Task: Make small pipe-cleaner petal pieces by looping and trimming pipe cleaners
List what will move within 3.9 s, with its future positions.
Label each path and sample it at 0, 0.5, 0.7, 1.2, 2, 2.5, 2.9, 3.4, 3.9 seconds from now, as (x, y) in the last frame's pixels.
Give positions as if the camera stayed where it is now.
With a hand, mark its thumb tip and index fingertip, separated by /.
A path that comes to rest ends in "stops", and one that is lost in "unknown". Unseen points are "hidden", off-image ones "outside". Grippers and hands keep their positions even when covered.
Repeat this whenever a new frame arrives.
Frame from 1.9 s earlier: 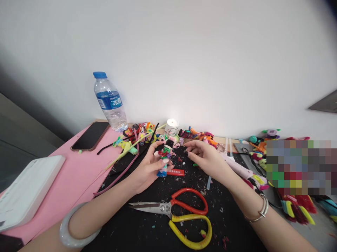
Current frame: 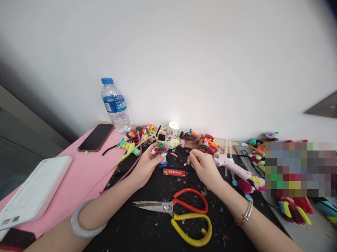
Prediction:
small multicolored pipe-cleaner doll with black hair: (162, 147) (162, 146) (163, 147) (163, 149) (160, 147) (160, 146) (162, 148) (165, 150) (167, 153)
left hand: (166, 154)/(162, 143) (163, 150)/(163, 148) (162, 149)/(164, 149) (167, 156)/(162, 143) (163, 153)/(157, 142) (164, 153)/(157, 143) (165, 155)/(159, 142) (167, 157)/(160, 145) (171, 158)/(164, 147)
right hand: (189, 154)/(190, 164) (194, 171)/(189, 164) (190, 177)/(191, 177) (196, 175)/(200, 181) (195, 174)/(206, 185) (195, 172)/(203, 182) (196, 172)/(198, 177) (193, 171)/(197, 180) (193, 170)/(194, 174)

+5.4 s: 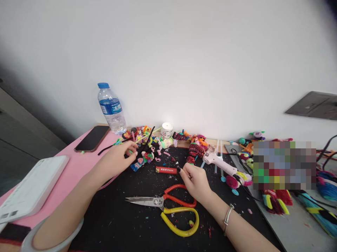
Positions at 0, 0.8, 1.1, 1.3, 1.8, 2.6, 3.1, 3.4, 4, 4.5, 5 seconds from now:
long yellow-green pipe cleaner: (138, 141) (121, 105) (136, 124) (164, 151) (178, 178) (179, 179) (188, 177) (193, 185) (200, 177) (198, 176) (201, 180)
left hand: (137, 153)/(139, 149) (123, 116)/(123, 113) (140, 125)/(140, 122) (160, 146)/(159, 144) (178, 173)/(175, 172) (179, 175)/(174, 178) (159, 153)/(161, 159) (174, 169)/(177, 175) (154, 156)/(157, 168) (171, 168)/(166, 175) (167, 170)/(161, 189)
right hand: (182, 169)/(190, 179) (184, 168)/(182, 167) (185, 170)/(188, 176) (185, 173)/(186, 173) (187, 168)/(187, 172) (178, 183)/(183, 184) (184, 174)/(191, 184) (179, 178)/(179, 180) (190, 166)/(190, 169) (188, 167)/(189, 170) (187, 168)/(188, 170)

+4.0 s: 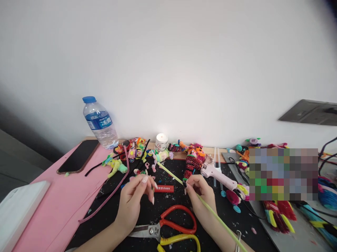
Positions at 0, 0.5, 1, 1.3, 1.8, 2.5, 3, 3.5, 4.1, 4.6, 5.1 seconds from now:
small multicolored pipe-cleaner doll with black hair: (136, 176) (136, 176) (136, 176) (136, 176) (140, 178) (136, 134) (150, 137) (145, 139) stops
long yellow-green pipe cleaner: (199, 197) (197, 196) (200, 202) (202, 203) (203, 203) (204, 204) (206, 204) (207, 207) (220, 209) (219, 227) (232, 211)
left hand: (147, 178)/(151, 191) (167, 190)/(161, 198) (162, 193)/(156, 217) (148, 177)/(141, 177) (140, 183)/(138, 178) (141, 134)/(126, 129) (155, 138)/(147, 133) (149, 160)/(150, 168) (165, 189)/(164, 199) (162, 186)/(163, 196) (168, 200)/(159, 213)
right hand: (187, 184)/(187, 187) (186, 185)/(186, 189) (184, 186)/(185, 189) (185, 185)/(185, 187) (184, 184)/(185, 186) (185, 184)/(186, 186) (183, 184)/(185, 186) (184, 185)/(186, 186) (174, 196)/(181, 192) (174, 200)/(171, 210) (177, 198)/(180, 214)

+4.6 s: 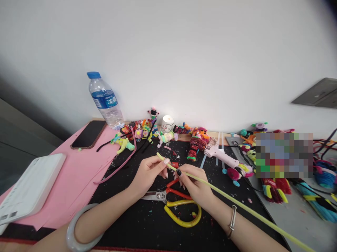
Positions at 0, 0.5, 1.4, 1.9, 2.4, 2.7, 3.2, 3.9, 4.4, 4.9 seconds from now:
long yellow-green pipe cleaner: (221, 192) (235, 179) (214, 169) (225, 157) (234, 163) (237, 177) (219, 196) (219, 201) (225, 201) (232, 190)
left hand: (168, 160)/(169, 169) (174, 171)/(166, 182) (177, 202)/(164, 208) (179, 188)/(170, 189) (172, 181)/(172, 185) (174, 180)/(171, 189) (172, 175)/(173, 180) (173, 179)/(172, 184) (173, 181)/(175, 188) (176, 181)/(177, 183)
right hand: (180, 172)/(177, 180) (183, 170)/(186, 183) (176, 181)/(180, 192) (181, 170)/(186, 184) (182, 169)/(186, 183) (182, 169)/(187, 183) (183, 169)/(187, 184) (177, 174)/(186, 185) (177, 175)/(186, 187) (182, 170)/(186, 183)

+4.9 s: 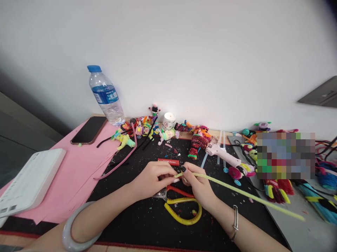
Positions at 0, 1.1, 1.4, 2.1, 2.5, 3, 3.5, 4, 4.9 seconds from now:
long yellow-green pipe cleaner: (234, 189) (178, 107) (163, 103) (208, 138) (206, 135) (206, 130) (204, 126) (205, 131) (133, 76)
scissors with red and yellow handles: (166, 196) (176, 193) (189, 172) (182, 171) (183, 171) (183, 171) (183, 172) (184, 172) (175, 179)
left hand: (177, 179)/(178, 180) (156, 143)/(152, 142) (153, 141)/(149, 139) (160, 154)/(158, 152) (159, 153)/(159, 153) (159, 154)/(160, 153) (158, 155)/(160, 154) (159, 154)/(160, 154) (143, 134)/(138, 133)
right hand: (183, 168)/(187, 181) (193, 198)/(189, 196) (188, 180)/(199, 183) (180, 178)/(191, 178) (181, 178)/(190, 178) (180, 177)/(191, 179) (180, 178)/(191, 180) (181, 178)/(193, 181) (181, 186)/(181, 179)

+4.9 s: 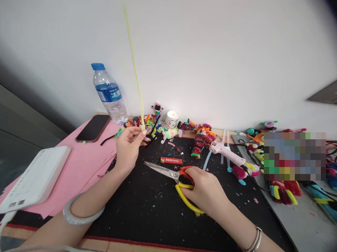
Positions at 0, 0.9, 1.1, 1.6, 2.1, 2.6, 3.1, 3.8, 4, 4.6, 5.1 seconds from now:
long yellow-green pipe cleaner: (136, 74) (233, 204) (239, 208) (227, 209) (219, 210) (216, 209) (217, 203) (223, 204) (216, 197) (205, 206) (203, 207)
scissors with red and yellow handles: (179, 177) (163, 182) stops
left hand: (147, 132)/(141, 131) (180, 182)/(180, 185) (181, 185)/(179, 189) (179, 172)/(173, 178) (180, 170)/(179, 168) (178, 167)/(175, 168) (180, 173)/(180, 168) (177, 170)/(176, 172) (176, 165)/(176, 155) (176, 160)/(175, 168) (175, 160)/(172, 171)
right hand: (184, 185)/(185, 178) (189, 173)/(192, 189) (185, 175)/(187, 189) (191, 176)/(194, 190) (189, 177)/(195, 190) (186, 178)/(190, 190) (188, 175)/(191, 189) (190, 173)/(191, 188) (192, 173)/(193, 188) (183, 180)/(183, 188) (182, 182)/(182, 190)

